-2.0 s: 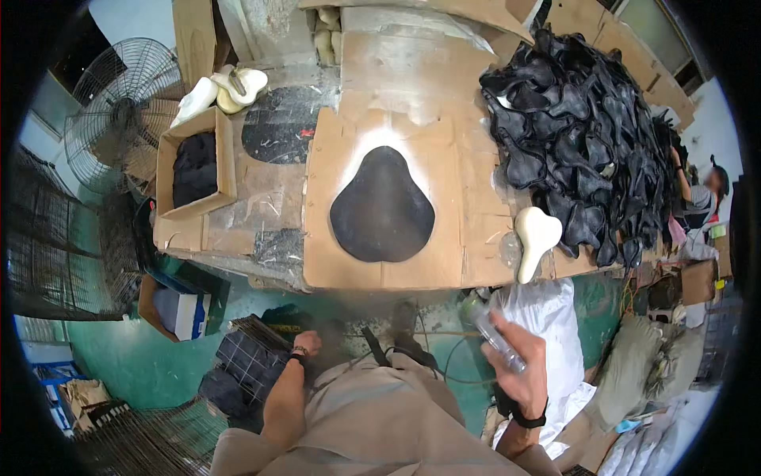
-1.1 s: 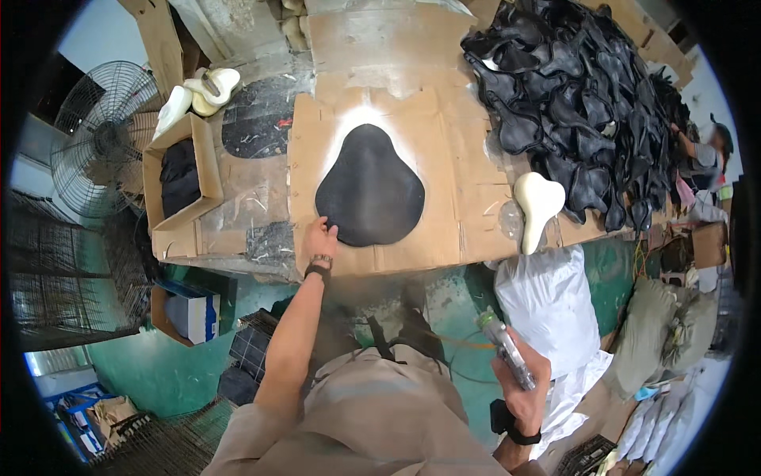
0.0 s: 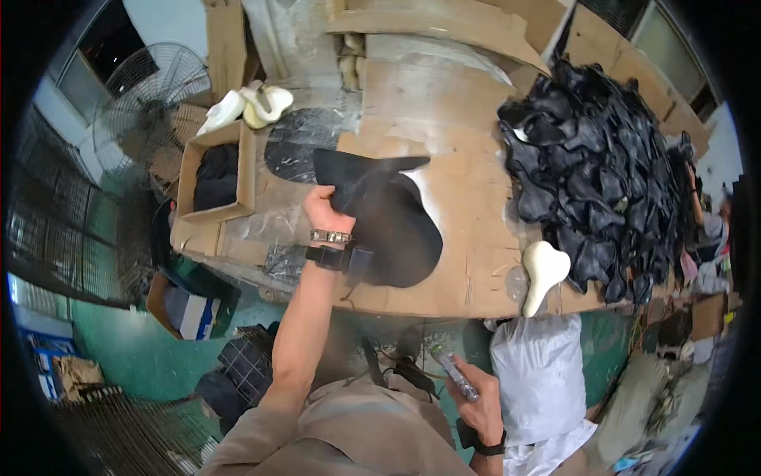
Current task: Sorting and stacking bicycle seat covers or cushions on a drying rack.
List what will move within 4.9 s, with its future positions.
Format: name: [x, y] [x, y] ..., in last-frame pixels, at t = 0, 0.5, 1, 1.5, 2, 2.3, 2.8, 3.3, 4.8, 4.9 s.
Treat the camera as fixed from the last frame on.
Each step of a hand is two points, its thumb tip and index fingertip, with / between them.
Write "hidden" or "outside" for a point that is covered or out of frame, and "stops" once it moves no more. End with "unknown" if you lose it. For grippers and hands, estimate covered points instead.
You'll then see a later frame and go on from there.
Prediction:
metal spray gun with green collar: [458, 375] [415, 386] [343, 381] [321, 382] [303, 391] [322, 381] [328, 365] [382, 360] [478, 389] [479, 389]
black fabric seat cover: [363, 181] [220, 350] [228, 375] [221, 366] [238, 372] [238, 372] [238, 372] [238, 372] hidden hidden
wire grid rack shelf: hidden hidden hidden hidden hidden hidden outside [237, 448] [236, 377] [236, 377]
left hand: [331, 186]/[340, 171] [228, 358]/[226, 339] [221, 382]/[222, 381] [231, 391]/[228, 387] [262, 413]/[263, 417] [221, 432]/[213, 435] outside [295, 390]/[292, 388] [333, 312]/[340, 311] [331, 316]/[338, 315]
right hand: [451, 387]/[456, 361] [414, 397]/[408, 376] [344, 393]/[345, 374] [321, 384]/[318, 371] [303, 398]/[303, 385] [328, 390]/[321, 381] [334, 374]/[322, 363] [391, 370]/[381, 352] [466, 403]/[480, 368] [468, 404]/[483, 368]

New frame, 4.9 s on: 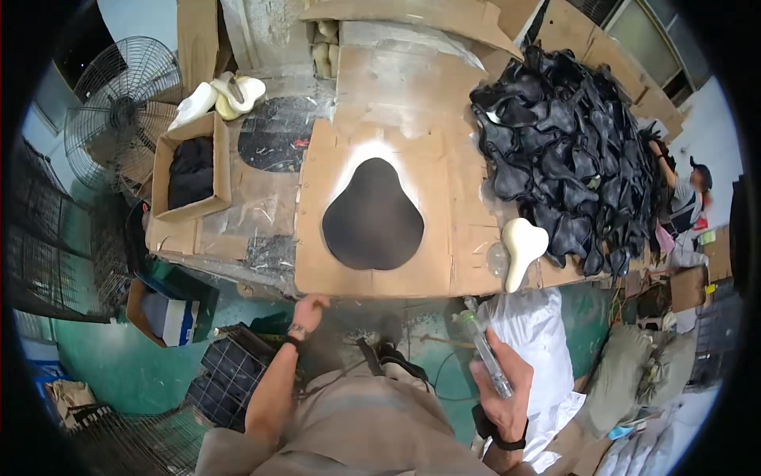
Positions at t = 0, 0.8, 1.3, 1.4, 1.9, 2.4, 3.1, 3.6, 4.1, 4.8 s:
metal spray gun with green collar: [487, 356] [497, 350] [467, 347] [472, 332] [485, 342] [484, 354] [501, 373] [500, 385] [496, 359] [463, 331]
black fabric seat cover: [373, 219] [373, 219] [373, 219] [373, 219] [373, 219] [373, 219] [373, 219] [373, 219] [370, 216] [272, 254]
left hand: [319, 304]/[325, 302] [296, 341]/[302, 343] [301, 349]/[308, 351] [299, 346]/[307, 349] [295, 348]/[301, 348] [300, 344]/[304, 349] [314, 281]/[317, 275] [334, 253]/[326, 242] [348, 213]/[349, 210] [248, 291]/[246, 270]
right hand: [477, 372]/[489, 334] [487, 367]/[501, 334] [459, 359]/[464, 323] [462, 346]/[470, 309] [479, 357]/[489, 321] [473, 376]/[481, 339] [490, 387]/[501, 356] [491, 398]/[501, 364] [490, 370]/[499, 340] [460, 346]/[453, 330]

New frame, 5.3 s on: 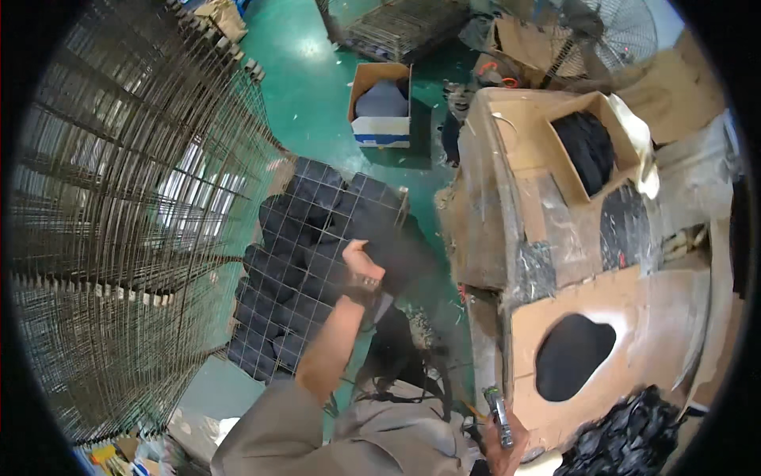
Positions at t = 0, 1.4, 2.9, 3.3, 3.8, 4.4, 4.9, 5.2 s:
metal spray gun with green collar: [498, 416] [512, 421] [543, 471] outside outside outside outside outside
black fabric seat cover: [398, 252] [318, 179] stops
black fabric seat cover: [572, 356] [572, 356] [572, 356] [572, 356] [572, 356] [572, 356] [577, 361] [592, 367]
left hand: [365, 236]/[373, 230] [390, 283]/[388, 288] [423, 287]/[420, 288] [421, 285]/[418, 287] [430, 287]/[429, 293] [533, 299]/[536, 293] [546, 315]/[553, 304] [587, 306]/[587, 304]
right hand: [492, 426]/[504, 403] [499, 429]/[523, 415] [528, 473]/[554, 467] outside outside outside outside outside

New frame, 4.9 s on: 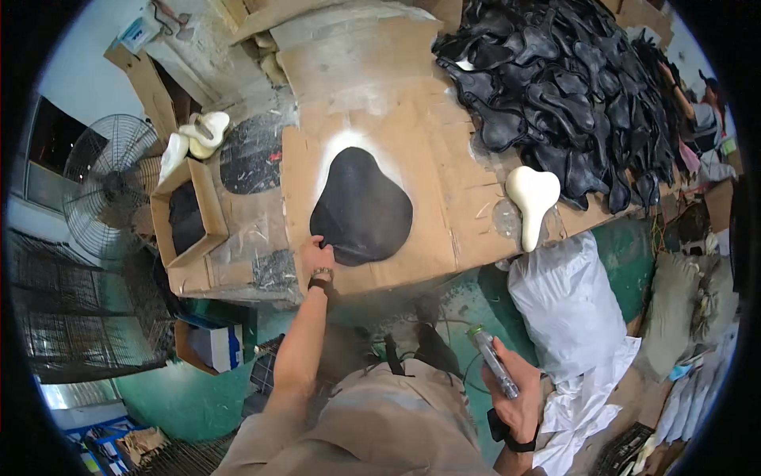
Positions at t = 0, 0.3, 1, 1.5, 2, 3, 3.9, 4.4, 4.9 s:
metal spray gun with green collar: [495, 363] [471, 347] [436, 350] [356, 381] [301, 394] [414, 355] [429, 358] [442, 332] [440, 362]
black fabric seat cover: [361, 211] [345, 210] [243, 339] [285, 422] [279, 455] [284, 446] stops
left hand: [329, 244]/[318, 236] [304, 207]/[303, 207] [243, 372]/[238, 359] [294, 448]/[292, 442] [298, 467]/[295, 462] [311, 377]/[315, 377] [326, 376]/[326, 374] [317, 357]/[321, 359] [322, 354]/[327, 354]
right hand: [489, 373]/[499, 341] [468, 361]/[473, 327] [437, 362]/[424, 338] [364, 388]/[346, 377] [305, 401]/[298, 388] [413, 369]/[412, 332] [431, 372]/[425, 336] [442, 347]/[441, 309] [451, 370]/[439, 334]

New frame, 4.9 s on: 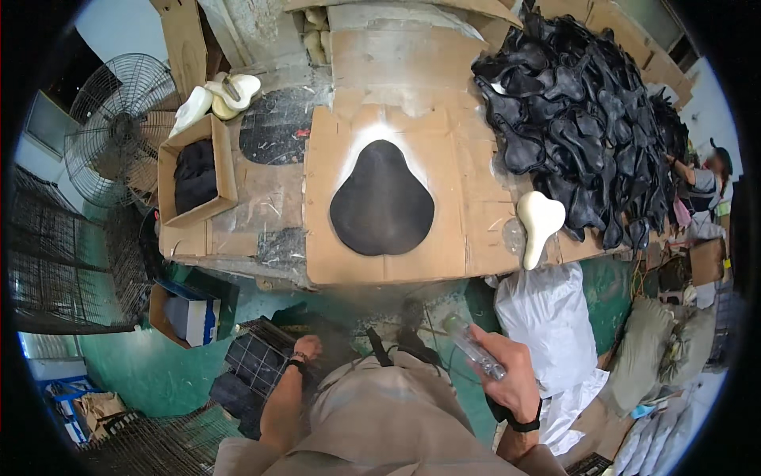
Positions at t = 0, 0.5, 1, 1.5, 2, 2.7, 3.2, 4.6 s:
metal spray gun with green collar: [474, 349] [514, 350] [504, 355] [514, 360] [514, 360] [471, 338] [409, 332] [311, 394]
black fabric seat cover: [382, 202] [382, 202] [382, 202] [382, 202] [377, 202] [278, 201] [278, 399] [307, 463]
left hand: [315, 340]/[319, 341] [310, 333]/[316, 331] [330, 241]/[324, 233] [336, 241]/[327, 227] [338, 219]/[337, 215] [248, 236]/[253, 212] [300, 408]/[299, 405] [321, 448]/[326, 448]
right hand: [481, 358]/[479, 322] [504, 366]/[514, 332] [490, 370]/[503, 335] [504, 374]/[519, 337] [509, 371]/[521, 340] [461, 349]/[462, 318] [421, 337]/[400, 328] [314, 400]/[307, 386]

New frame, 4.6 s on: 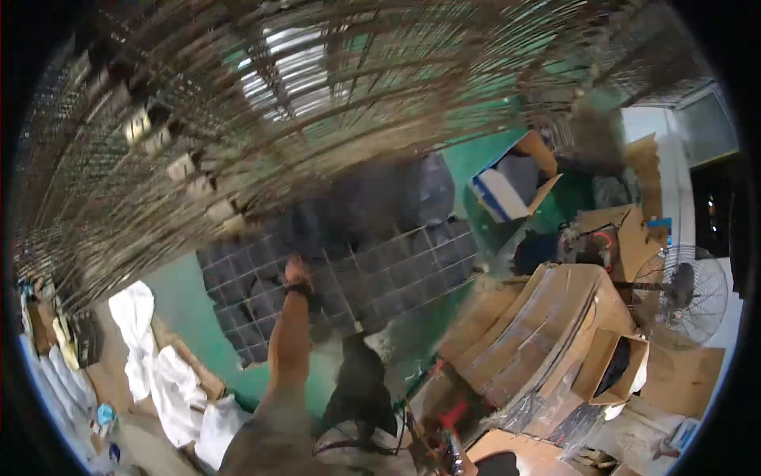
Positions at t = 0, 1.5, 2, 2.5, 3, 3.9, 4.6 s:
metal spray gun with green collar: [454, 455] outside outside outside outside outside outside
left hand: [304, 255]/[300, 258] [457, 364]/[457, 363] [441, 354]/[440, 358] [452, 371]/[452, 370] [445, 360]/[438, 361] [482, 404]/[483, 404] [495, 436]/[504, 435]
right hand: [453, 463]/[461, 453] outside outside outside outside outside outside

